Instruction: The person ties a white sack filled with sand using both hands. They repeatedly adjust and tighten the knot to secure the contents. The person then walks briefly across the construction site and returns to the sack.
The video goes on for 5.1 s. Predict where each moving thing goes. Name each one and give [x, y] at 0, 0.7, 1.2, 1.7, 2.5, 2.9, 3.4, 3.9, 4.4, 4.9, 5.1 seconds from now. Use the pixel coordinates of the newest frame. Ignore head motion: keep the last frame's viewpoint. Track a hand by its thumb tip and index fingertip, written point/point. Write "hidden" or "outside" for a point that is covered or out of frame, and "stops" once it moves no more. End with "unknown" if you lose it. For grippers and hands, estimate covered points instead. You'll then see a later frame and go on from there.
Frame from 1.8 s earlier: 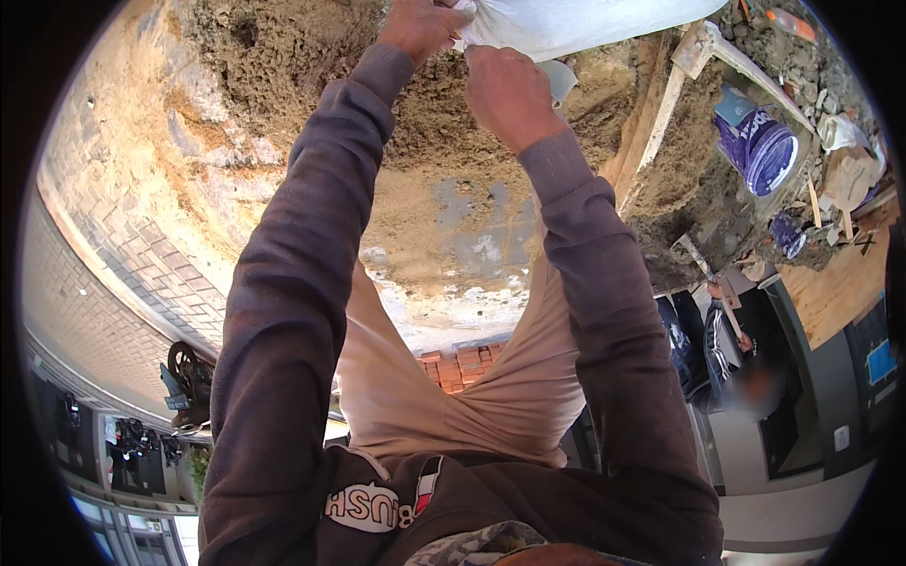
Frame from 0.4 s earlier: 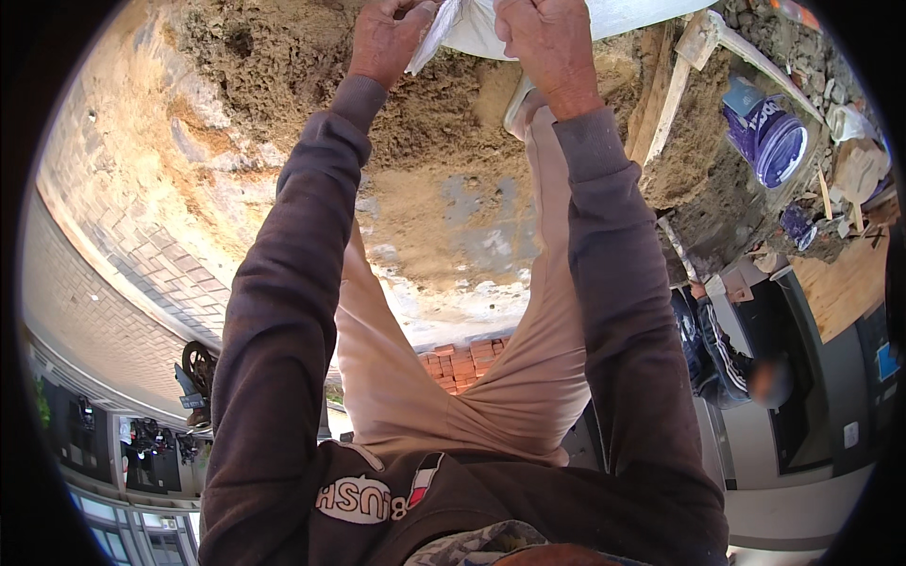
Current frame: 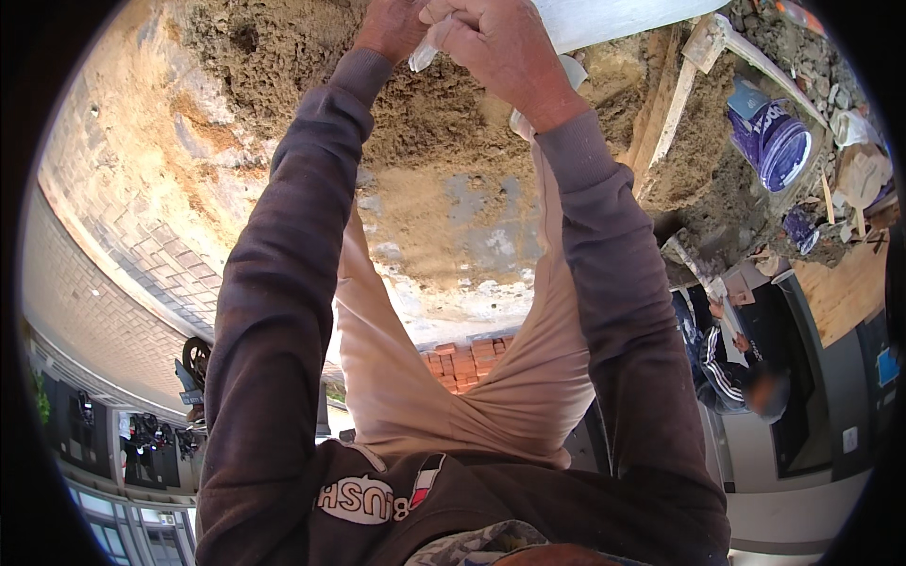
white woven sand sack with orange stripe: [595, 17] [616, 5] [610, 11] [593, 13] [589, 16] [592, 19] [597, 21] outside stops
left hand: outside [439, 20]/[460, 20] [485, 32]/[486, 20] [465, 86]/[476, 73] [484, 106]/[497, 85] [464, 52]/[473, 40] [418, 5]/[419, 4] [356, 83]/[356, 87] [252, 240]/[260, 229] [250, 282]/[252, 279] [254, 232]/[259, 227]
right hand: [455, 13]/[452, 17] outside [509, 10]/[495, 13] [491, 14]/[495, 32] [489, 25]/[487, 31] [490, 37]/[494, 30] [498, 10]/[503, 14] [456, 60]/[464, 63] [394, 215]/[395, 216] [779, 149]/[772, 107] [440, 201]/[428, 174]

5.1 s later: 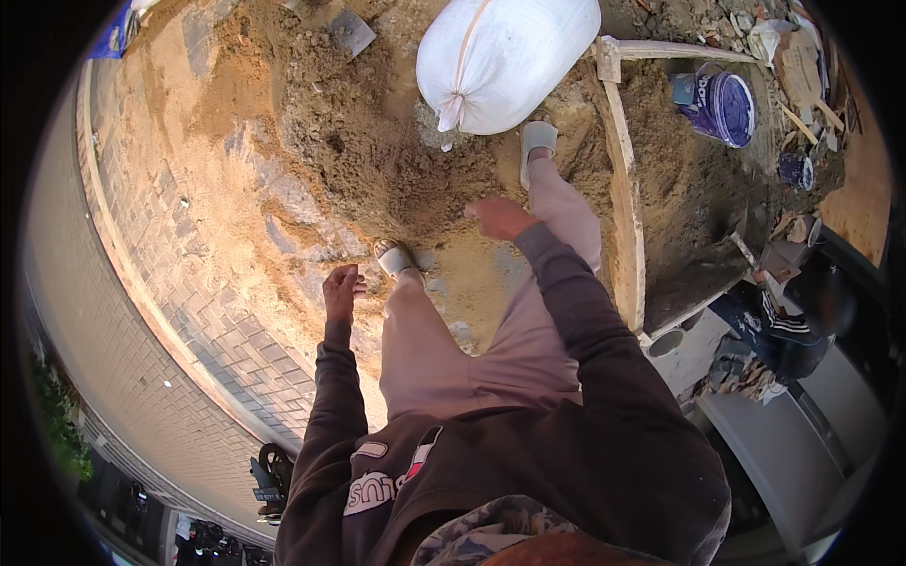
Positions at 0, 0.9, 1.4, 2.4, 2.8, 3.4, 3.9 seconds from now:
white woven sand sack with orange stripe: [505, 57] [497, 85] [489, 98] [499, 109] [501, 96] [497, 92] [503, 74]
left hand: [353, 269]/[356, 269] [423, 102]/[422, 108] [447, 140]/[440, 138] [464, 107]/[462, 111] [481, 102]/[482, 121] [468, 94]/[472, 111] [479, 142]/[475, 142]
right hand: [480, 220]/[469, 207] [463, 195]/[456, 186] [465, 204]/[456, 195] [474, 209]/[477, 204] [475, 200]/[475, 197] [478, 186]/[473, 179] [473, 126]/[473, 111]

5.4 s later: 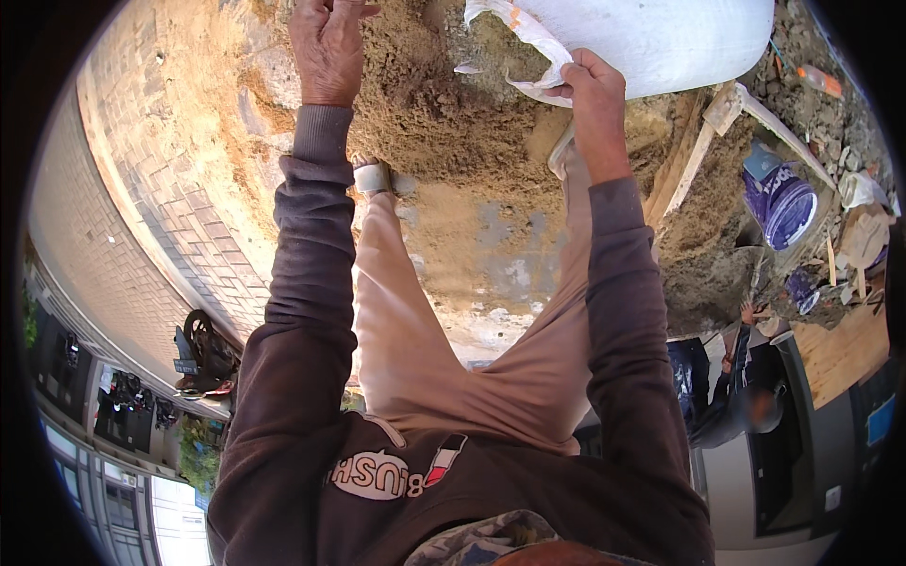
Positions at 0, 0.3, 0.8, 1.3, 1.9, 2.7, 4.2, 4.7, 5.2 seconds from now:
white woven sand sack with orange stripe: [651, 37] [653, 40] [658, 38] [661, 39] [639, 52] [617, 52] [640, 74] [633, 73] [648, 63]
left hand: outside [506, 87]/[500, 54] [546, 90]/[546, 75] [560, 101]/[555, 87] [575, 111]/[570, 105] [573, 143]/[569, 130] [471, 85]/[484, 94] [466, 95]/[479, 102] [508, 119]/[501, 110]
right hand: [565, 62]/[550, 62] [578, 59]/[563, 53] [596, 59]/[583, 53] [611, 66]/[599, 58] [619, 87]/[612, 71] [621, 113]/[615, 109] [654, 99]/[640, 94] [564, 151]/[554, 139] [576, 144]/[571, 114]

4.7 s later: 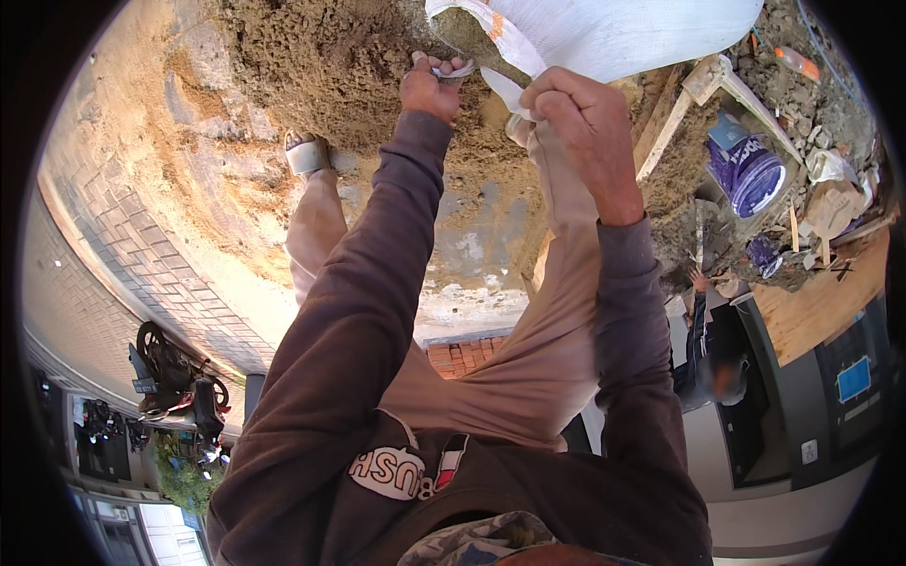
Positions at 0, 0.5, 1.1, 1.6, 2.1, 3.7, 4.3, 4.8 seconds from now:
white woven sand sack with orange stripe: [623, 31] [637, 23] [635, 26] [640, 18] [611, 22] [589, 72] [598, 50] [596, 50]
left hand: [415, 55]/[431, 61] [465, 80]/[456, 70] [475, 59]/[483, 58] [480, 30]/[493, 49] [448, 39]/[461, 63] [450, 117]/[464, 109] [463, 117]/[469, 117] [449, 112]/[461, 116]
right hand: [548, 112]/[533, 99] [552, 107]/[545, 72] [547, 86]/[525, 76] [576, 50]/[552, 46] [597, 56]/[578, 50] [488, 176]/[490, 178] [507, 124]/[496, 119] [506, 119]/[498, 114]

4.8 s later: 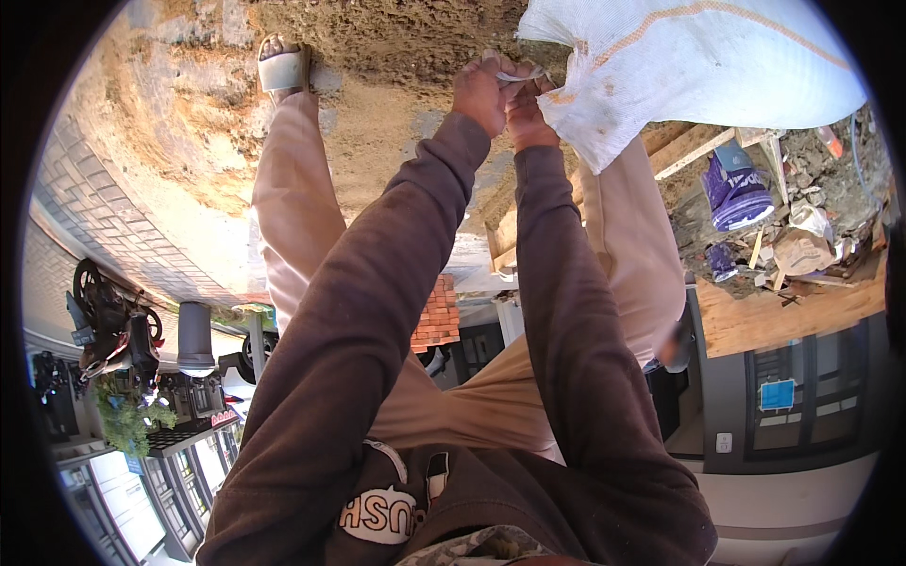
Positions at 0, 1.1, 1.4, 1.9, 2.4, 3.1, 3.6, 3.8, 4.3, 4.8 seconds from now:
white woven sand sack with orange stripe: [687, 65] [699, 43] stops
left hand: [496, 59]/[511, 69] [478, 88]/[490, 99] [534, 74]/[544, 77] [552, 81]/[553, 75] [559, 83]/[555, 79] [568, 89]/[563, 86] [559, 88]/[564, 84] [545, 79]/[549, 73] [555, 95]/[559, 94] [488, 101]/[481, 78]
right hand: [549, 83]/[541, 73] [566, 85]/[561, 85] [548, 88]/[547, 87] [571, 93]/[564, 95] [573, 94]/[578, 85] [579, 110]/[569, 110] [579, 105]/[576, 103] [562, 107]/[562, 98] [573, 110]/[571, 102] [512, 172]/[512, 146]

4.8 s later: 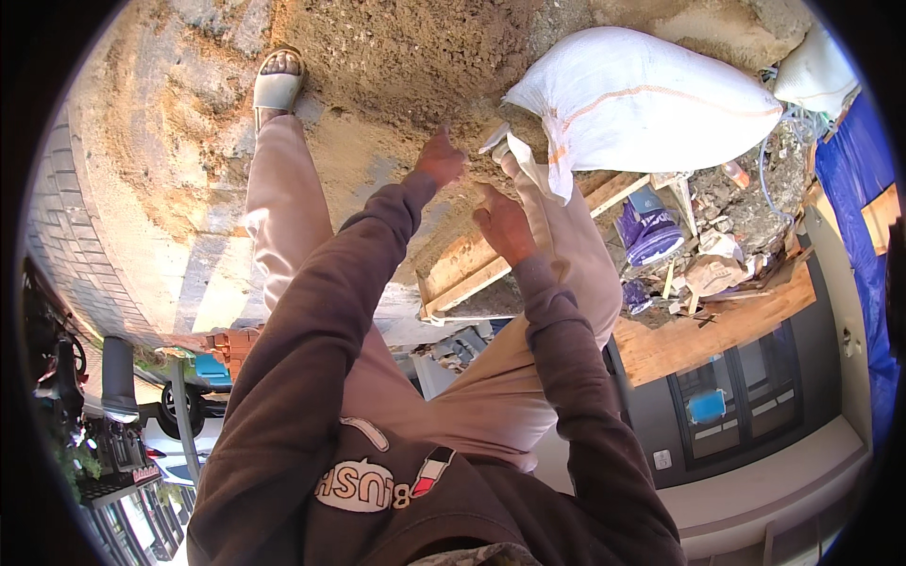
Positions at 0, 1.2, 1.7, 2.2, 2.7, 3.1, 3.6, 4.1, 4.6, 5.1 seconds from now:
left hand: [460, 151]/[453, 131] [167, 333]/[171, 327] [117, 302]/[116, 280] [386, 440]/[411, 390] [88, 143]/[86, 124] [60, 210]/[63, 190] [85, 157]/[100, 109] [214, 283]/[212, 253] [275, 307]/[270, 289] [385, 310]/[385, 310]
right hand: [480, 210]/[479, 189] [447, 321]/[439, 321] [361, 328]/[355, 325] [396, 314]/[393, 296] [364, 371]/[366, 350] [238, 366]/[237, 368] [225, 357]/[227, 346] [202, 352]/[205, 343] [214, 358]/[214, 349] [224, 359]/[224, 350]

